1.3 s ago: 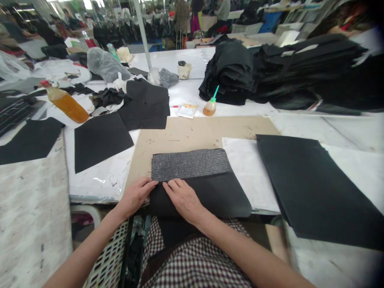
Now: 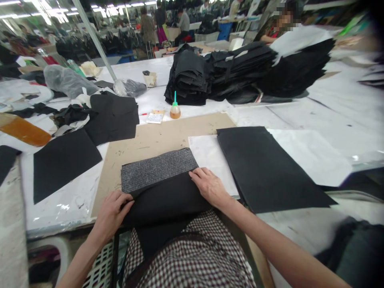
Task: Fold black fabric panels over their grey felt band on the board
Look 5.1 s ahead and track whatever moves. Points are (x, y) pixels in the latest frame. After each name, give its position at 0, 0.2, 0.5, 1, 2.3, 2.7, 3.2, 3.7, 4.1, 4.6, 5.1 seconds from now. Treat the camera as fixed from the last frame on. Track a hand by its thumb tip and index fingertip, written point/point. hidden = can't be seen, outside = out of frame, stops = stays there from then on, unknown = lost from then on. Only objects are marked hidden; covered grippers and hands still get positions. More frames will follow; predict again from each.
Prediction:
black fabric panel: (168, 200) (169, 205) (187, 191) (275, 175) (276, 171) stops
black fabric panel: hidden hidden hidden (178, 197) (178, 193) (178, 193) (178, 192) (172, 197) (167, 199) (164, 199) (165, 196)
left hand: (133, 202)/(133, 199) (131, 214)/(132, 215) (132, 185)/(130, 175) (185, 177)/(184, 174) (184, 174)/(187, 172) (183, 177)/(188, 174) (183, 178)/(188, 174) (158, 185)/(165, 180) (157, 187)/(165, 181) (137, 192)/(145, 187) (134, 195)/(143, 187)
right hand: (195, 179)/(190, 176) (178, 190)/(176, 184) (219, 169)/(216, 171) (304, 163)/(314, 169) (198, 168)/(195, 169) (198, 172)/(195, 171) (204, 169)/(200, 169) (191, 182)/(181, 173) (179, 183)/(172, 175) (173, 189)/(158, 180) (152, 194)/(144, 187)

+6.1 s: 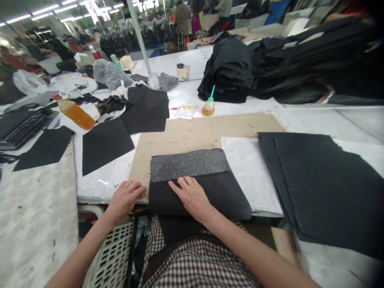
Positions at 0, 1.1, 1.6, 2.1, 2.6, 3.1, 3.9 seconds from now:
black fabric panel: (198, 197) (189, 198) (216, 203) (345, 209) (350, 205) stops
left hand: (141, 192)/(148, 187) (167, 192)/(167, 187) unknown
right hand: (181, 191)/(170, 182) (195, 187)/(196, 180) (288, 176)/(278, 179) outside (236, 188)/(228, 176) (235, 172)/(228, 171) (237, 177)/(231, 176)

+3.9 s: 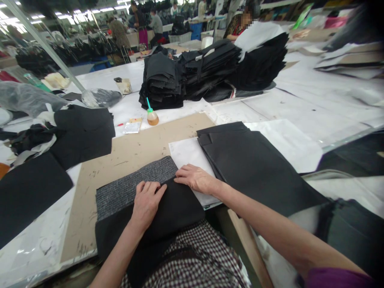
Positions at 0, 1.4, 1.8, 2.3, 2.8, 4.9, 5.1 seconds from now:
black fabric panel: (156, 214) (150, 219) (150, 217) (152, 215) (151, 216) hidden (252, 176)
left hand: (160, 191)/(167, 186) (130, 209)/(138, 199) (114, 220)/(124, 210) (103, 224)/(112, 215) (95, 234)/(106, 220) (159, 191)/(160, 187) (161, 188)/(161, 188)
right hand: (180, 182)/(177, 182) (150, 207)/(141, 198) (149, 207)/(135, 201) (128, 220)/(117, 212) (127, 220)/(112, 214) unknown

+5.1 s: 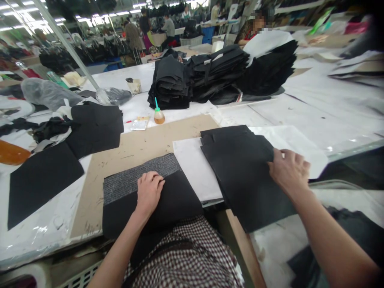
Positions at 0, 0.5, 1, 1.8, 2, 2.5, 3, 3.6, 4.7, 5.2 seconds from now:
black fabric panel: (157, 206) (157, 206) (158, 203) (156, 203) (156, 204) (154, 206) stops
left hand: (163, 181)/(163, 181) (164, 185)/(162, 179) (165, 177)/(167, 174) (165, 180)/(170, 176) (161, 182)/(165, 177) (136, 192)/(145, 187) (130, 195)/(138, 188) (116, 204)/(126, 194) (95, 217)/(106, 205) (116, 209)/(121, 199)
right hand: (266, 160)/(268, 152) (173, 182)/(168, 173) (178, 170)/(175, 171) (184, 170)/(180, 171) (171, 181)/(165, 175) (171, 185)/(160, 177) (152, 193)/(143, 185) (142, 194)/(134, 188) (126, 204)/(115, 198) (133, 202)/(125, 196)

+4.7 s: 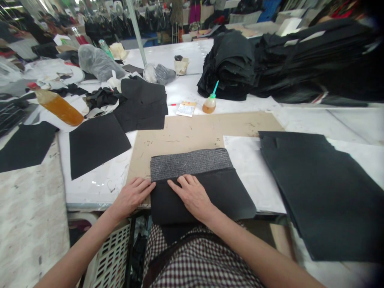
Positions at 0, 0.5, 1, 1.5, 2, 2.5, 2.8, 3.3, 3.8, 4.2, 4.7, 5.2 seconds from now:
black fabric panel: (199, 197) (197, 197) (202, 201) (296, 213) (330, 202) (336, 198) stops
black fabric panel: hidden hidden hidden (204, 206) (204, 206) (215, 201) (214, 199) (214, 199) (213, 196) (207, 197) (203, 199) (199, 197)
left hand: (147, 193)/(156, 185) (169, 192)/(173, 183) (176, 198)/(173, 196) (198, 178)/(195, 174) (220, 175)/(219, 174) (221, 179)/(223, 173) (221, 175)/(222, 169) (219, 174)/(224, 172) (219, 177)/(225, 172) (194, 178)/(199, 175) (185, 181)/(195, 177) (184, 181)/(192, 175)
right hand: (179, 190)/(169, 181) (187, 190)/(179, 181) (235, 181)/(229, 175) (380, 177)/(359, 181) (382, 180)/(383, 170) (235, 179)/(232, 171) (239, 172)/(233, 166) (238, 170)/(232, 171) (246, 171)/(239, 170) (230, 184)/(219, 171) (223, 182)/(213, 174) (199, 185)/(193, 176)

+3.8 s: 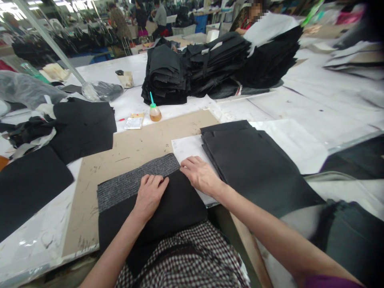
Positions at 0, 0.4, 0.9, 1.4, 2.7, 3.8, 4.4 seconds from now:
black fabric panel: (157, 210) (154, 211) (149, 215) (146, 214) (145, 214) (150, 215) (165, 224)
left hand: (163, 186)/(169, 179) (140, 196)/(145, 190) (130, 202)/(141, 194) (130, 203)/(138, 193) (94, 223)/(104, 212) (112, 221)/(111, 211) (93, 216)/(96, 201)
right hand: (183, 173)/(180, 174) (173, 190)/(161, 181) (165, 191)/(157, 185) (145, 201)/(139, 194) (122, 213)/(108, 208) (176, 187)/(163, 182) (184, 185)/(180, 187)

